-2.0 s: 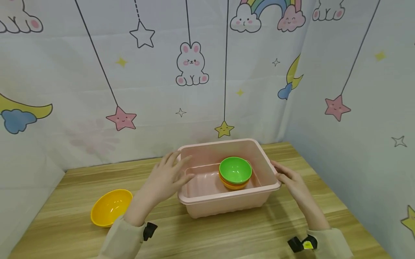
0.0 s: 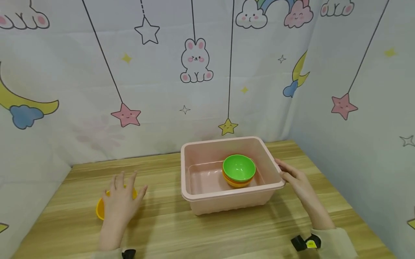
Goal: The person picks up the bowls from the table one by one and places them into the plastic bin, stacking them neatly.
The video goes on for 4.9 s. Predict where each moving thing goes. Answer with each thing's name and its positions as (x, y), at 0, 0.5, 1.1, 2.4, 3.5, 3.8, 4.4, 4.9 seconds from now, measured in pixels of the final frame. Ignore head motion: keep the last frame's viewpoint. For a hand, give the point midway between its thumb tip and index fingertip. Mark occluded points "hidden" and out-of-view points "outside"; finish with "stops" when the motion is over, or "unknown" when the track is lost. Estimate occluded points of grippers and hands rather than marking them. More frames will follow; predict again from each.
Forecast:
yellow plastic bowl: (117, 203) (117, 203) (117, 203) (116, 199) (121, 197) (128, 194) (139, 190) (142, 182)
left hand: (140, 177) (135, 183) (135, 187) (133, 188) (138, 187) (144, 185) (154, 182) (156, 175)

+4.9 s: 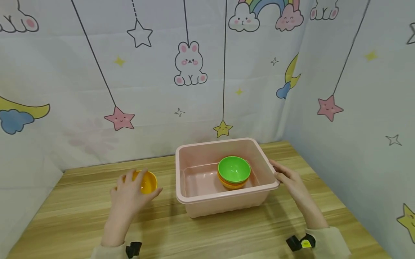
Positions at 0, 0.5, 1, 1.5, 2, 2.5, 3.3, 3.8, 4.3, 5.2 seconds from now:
yellow plastic bowl: (138, 186) (142, 176) (145, 168) (153, 159) (163, 153) (174, 147) (199, 139) (210, 138) (223, 143) (231, 149)
left hand: (152, 178) (155, 169) (158, 162) (166, 155) (175, 149) (186, 145) (210, 139) (220, 138) (232, 143) (240, 149)

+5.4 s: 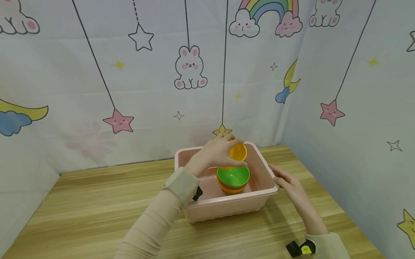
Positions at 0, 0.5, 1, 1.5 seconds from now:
yellow plastic bowl: (233, 153) (236, 160) (238, 166) (236, 170)
left hand: (241, 153) (245, 160) (247, 165) (246, 169)

